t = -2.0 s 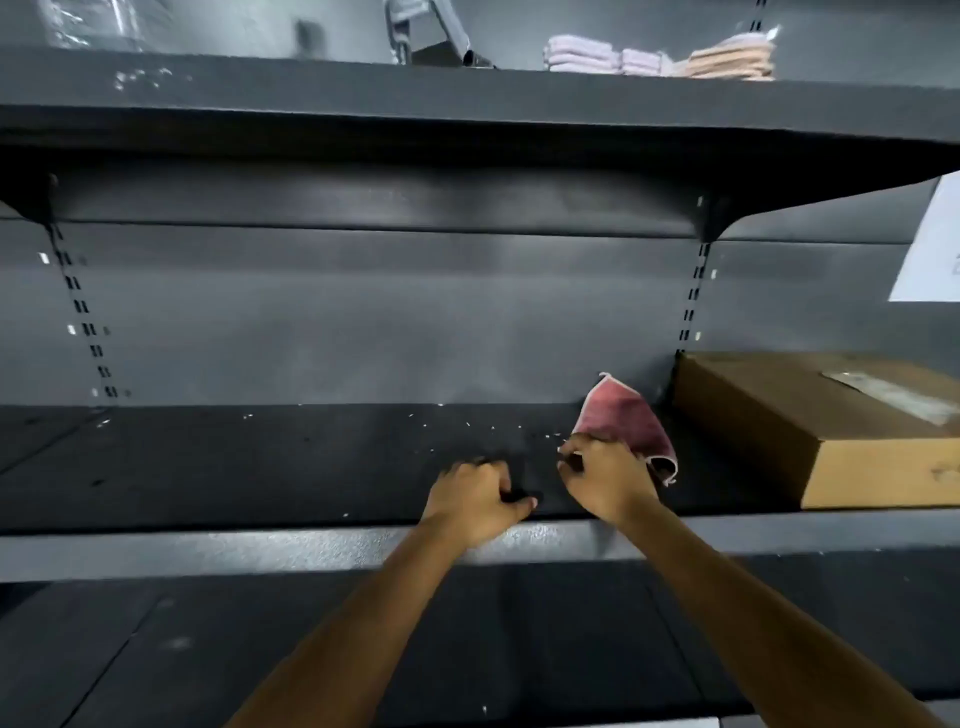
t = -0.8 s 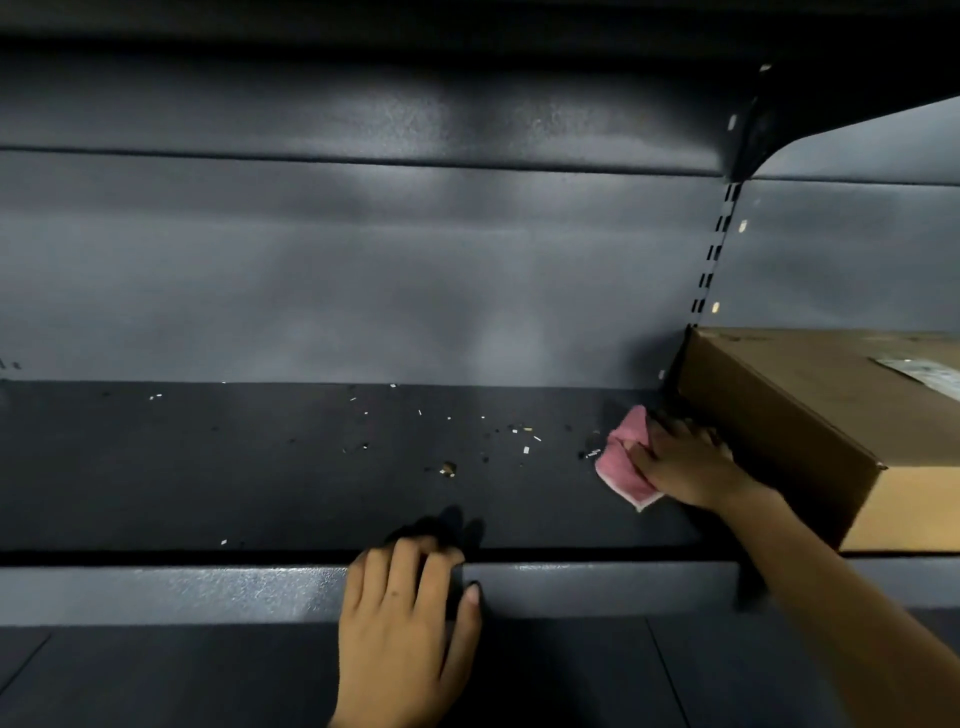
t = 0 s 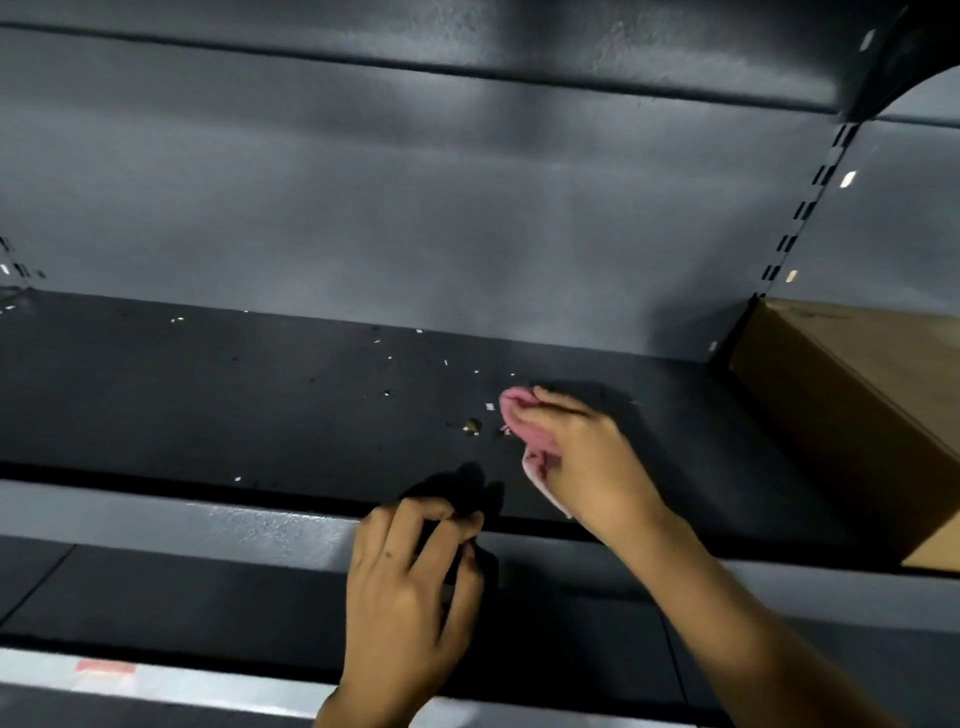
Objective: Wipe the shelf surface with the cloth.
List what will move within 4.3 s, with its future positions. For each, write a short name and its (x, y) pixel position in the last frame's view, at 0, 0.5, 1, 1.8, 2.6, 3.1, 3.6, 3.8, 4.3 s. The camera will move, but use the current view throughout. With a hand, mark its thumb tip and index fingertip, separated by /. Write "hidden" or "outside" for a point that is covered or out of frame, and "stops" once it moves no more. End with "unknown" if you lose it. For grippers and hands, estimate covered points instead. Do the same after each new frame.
pink cloth: (531, 435) (638, 416) (708, 395) (691, 365) (674, 451) (434, 415) (559, 495) (393, 466) (464, 506)
left hand: (468, 542)/(480, 512) (459, 548)/(478, 505) (463, 551)/(481, 510) (465, 547)/(484, 509) (461, 545)/(477, 515) (462, 555)/(479, 513) (457, 547)/(464, 524) (455, 548)/(460, 521) (369, 540)/(382, 521)
right hand: (543, 447)/(505, 395) (623, 430)/(640, 392) (702, 406)/(703, 365) (696, 396)/(704, 362) (657, 423)/(644, 394) (463, 434)/(433, 368) (567, 524)/(535, 502) (439, 470)/(390, 476) (508, 533)/(427, 524)

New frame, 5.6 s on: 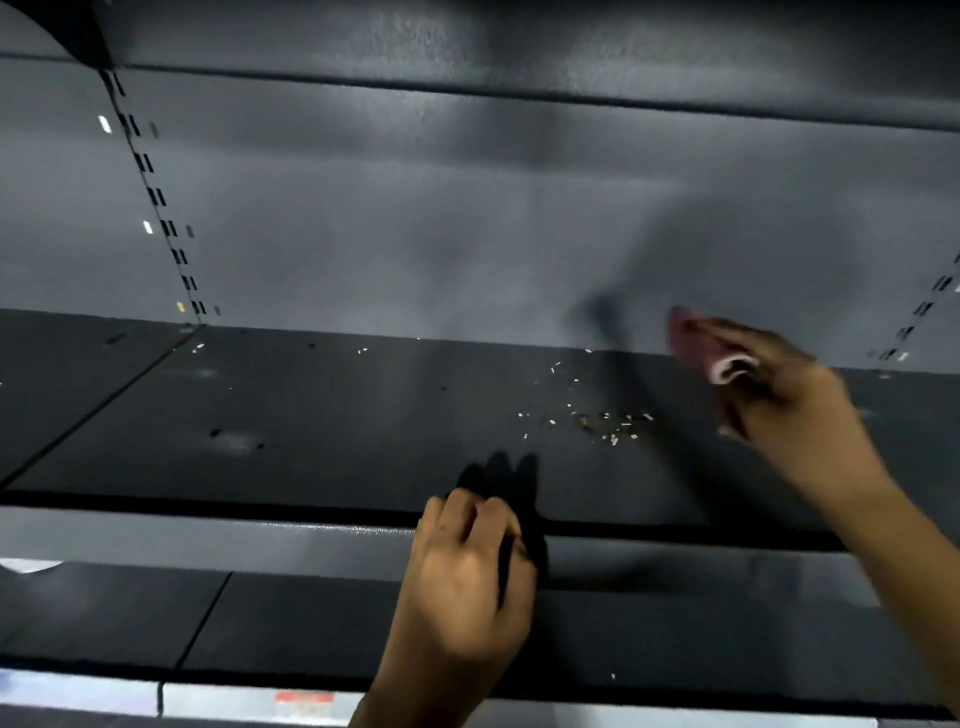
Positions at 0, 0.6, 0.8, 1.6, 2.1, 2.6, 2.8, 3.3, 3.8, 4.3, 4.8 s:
pink cloth: (708, 357) (542, 388) (764, 361) (703, 350) (451, 347) (670, 417) (554, 403) (569, 421) (362, 438) (395, 492) (261, 386)
left hand: (515, 540)/(513, 543) (517, 539)/(518, 537) (518, 529)/(511, 540) (528, 533)/(519, 532) (531, 541)/(517, 530) (530, 533)/(517, 533) (522, 536)/(514, 533) (515, 533)/(508, 543) (462, 534)/(454, 539) (456, 546)/(456, 542) (262, 532)/(272, 523)
right hand: (714, 373)/(694, 318) (561, 414)/(536, 364) (766, 371)/(744, 343) (705, 376)/(701, 351) (460, 374)/(442, 351) (664, 461)/(652, 414) (564, 446)/(551, 384) (582, 409)/(545, 366) (398, 451)/(347, 432) (469, 487)/(384, 510) (312, 393)/(250, 381)

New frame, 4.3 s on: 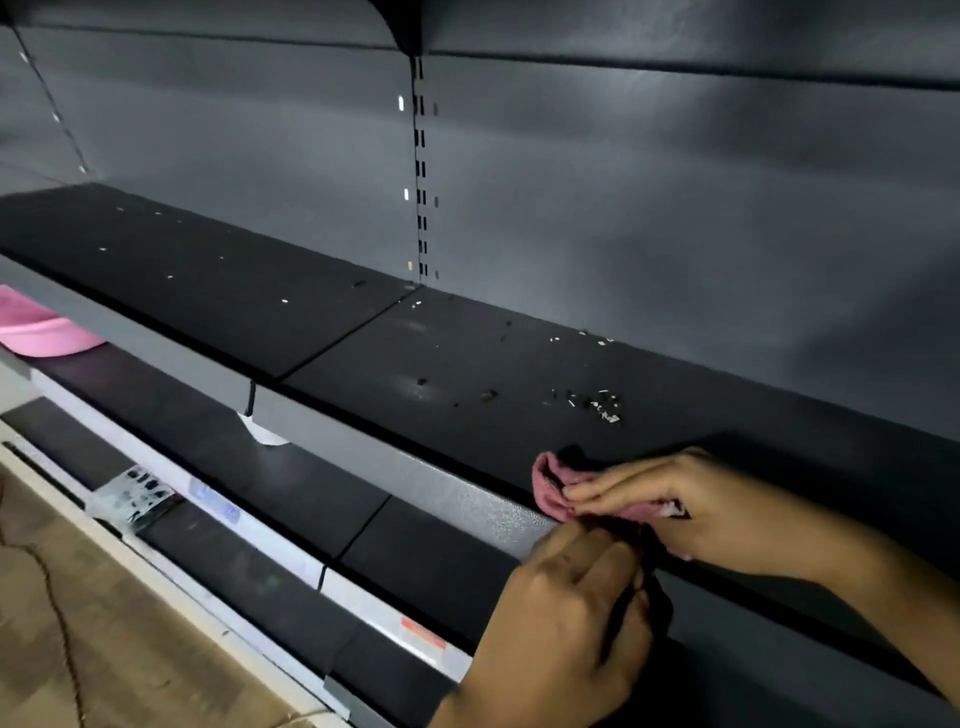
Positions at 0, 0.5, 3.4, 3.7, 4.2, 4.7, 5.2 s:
pink cloth: (578, 492) (470, 351) (492, 348) (480, 335) (412, 386) (420, 359) (400, 385)
left hand: (640, 575)/(638, 570) (453, 484)/(462, 479) (442, 472)/(440, 489) (433, 480)/(432, 486) (446, 470)/(451, 475) (448, 483)/(464, 474) (311, 381)/(307, 395)
right hand: (656, 515)/(566, 506) (511, 370)/(463, 345) (491, 372)/(486, 363) (495, 328)/(482, 301) (436, 401)/(405, 383) (445, 354)/(402, 328) (424, 396)/(391, 372)

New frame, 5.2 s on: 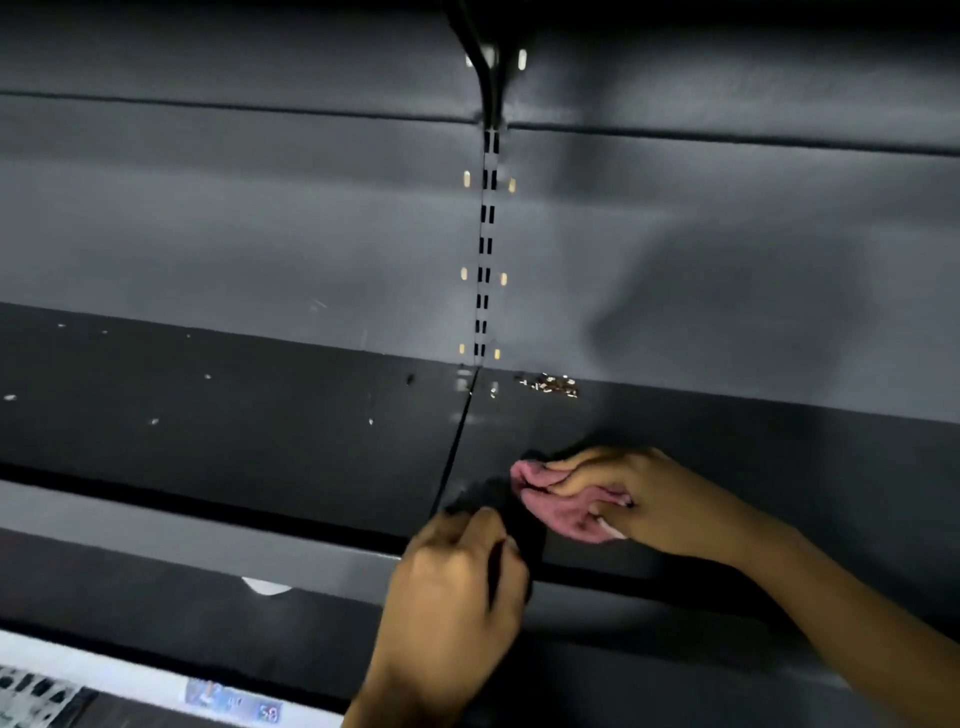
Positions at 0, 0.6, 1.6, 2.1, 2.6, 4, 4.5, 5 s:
pink cloth: (564, 503) (477, 422) (479, 369) (487, 371) (550, 377) (459, 368) (386, 362) (363, 422)
left hand: (516, 541)/(499, 557) (519, 589)/(505, 580) (466, 547)/(457, 553) (466, 551)/(457, 554) (456, 543)/(446, 551) (452, 526)/(451, 529) (455, 532)/(451, 536) (447, 530)/(439, 539)
right hand: (601, 510)/(547, 490) (482, 444)/(463, 431) (472, 371)/(476, 383) (492, 368)/(487, 385) (542, 377)/(550, 388) (459, 367)/(460, 372) (404, 376)/(379, 350) (380, 432)/(366, 435)

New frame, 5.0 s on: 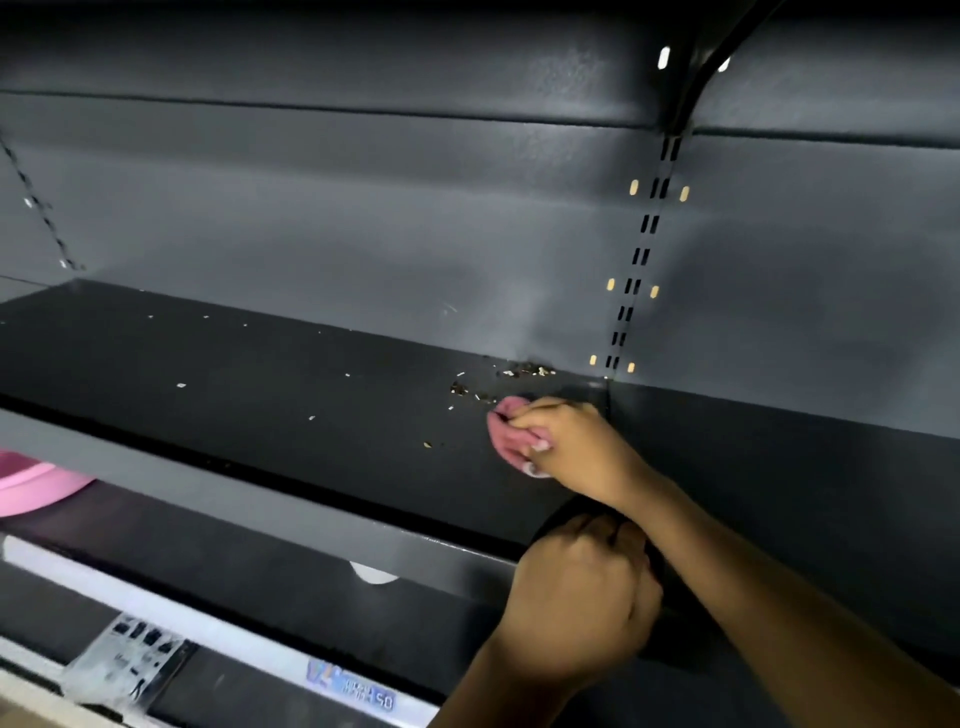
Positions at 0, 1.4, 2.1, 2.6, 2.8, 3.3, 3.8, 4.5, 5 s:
pink cloth: (514, 435) (426, 402) (558, 392) (456, 367) (476, 377) (550, 370) (579, 350) (482, 354) (361, 309)
left hand: (641, 564)/(623, 571) (501, 533)/(492, 567) (388, 486)/(387, 487) (385, 485)/(387, 486) (385, 486)/(383, 485) (391, 484)/(392, 482) (387, 482)/(380, 483) (386, 492)/(390, 490) (376, 491)/(384, 493)
right hand: (533, 447)/(517, 449) (455, 418)/(416, 402) (537, 397)/(583, 390) (450, 378)/(464, 356) (497, 357)/(479, 327) (529, 382)/(539, 373) (574, 374)/(567, 358) (482, 351)/(492, 354) (351, 304)/(357, 303)

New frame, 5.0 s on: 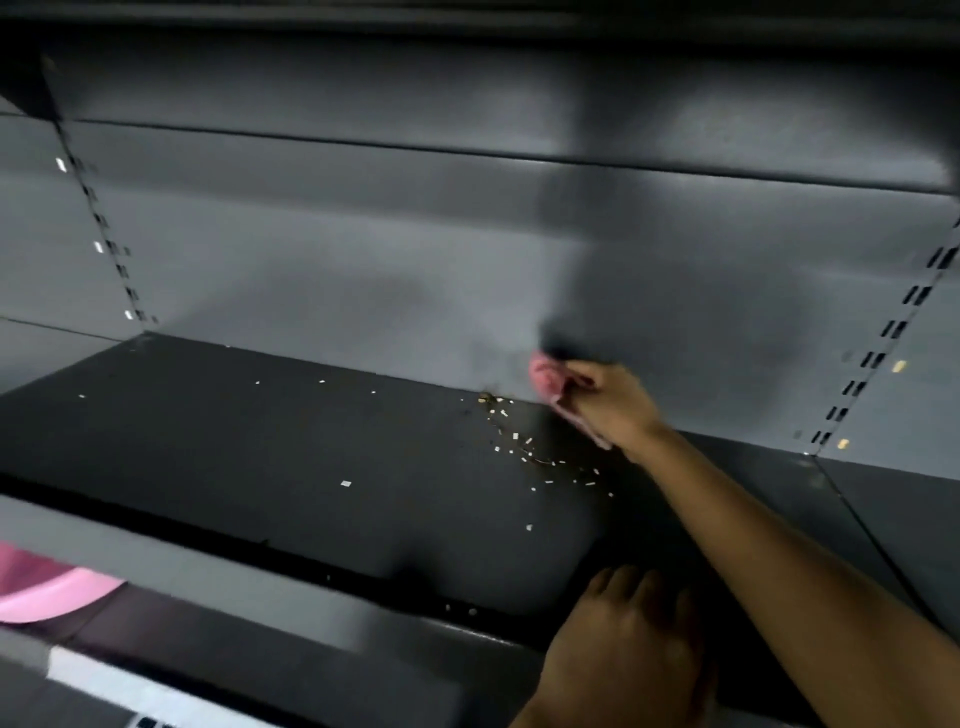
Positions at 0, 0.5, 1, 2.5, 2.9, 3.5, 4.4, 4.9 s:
pink cloth: (555, 384) (578, 473) (437, 564) (517, 557) (390, 530) hidden hidden hidden
left hand: (704, 649)/(685, 641) (717, 650)/(693, 631) (625, 637)/(624, 664) (590, 651)/(590, 649) (634, 688)/(614, 685) unknown
right hand: (548, 379)/(542, 375) (556, 505)/(567, 467) (464, 546)/(420, 530) (545, 592)/(500, 555) (431, 518)/(386, 524) unknown

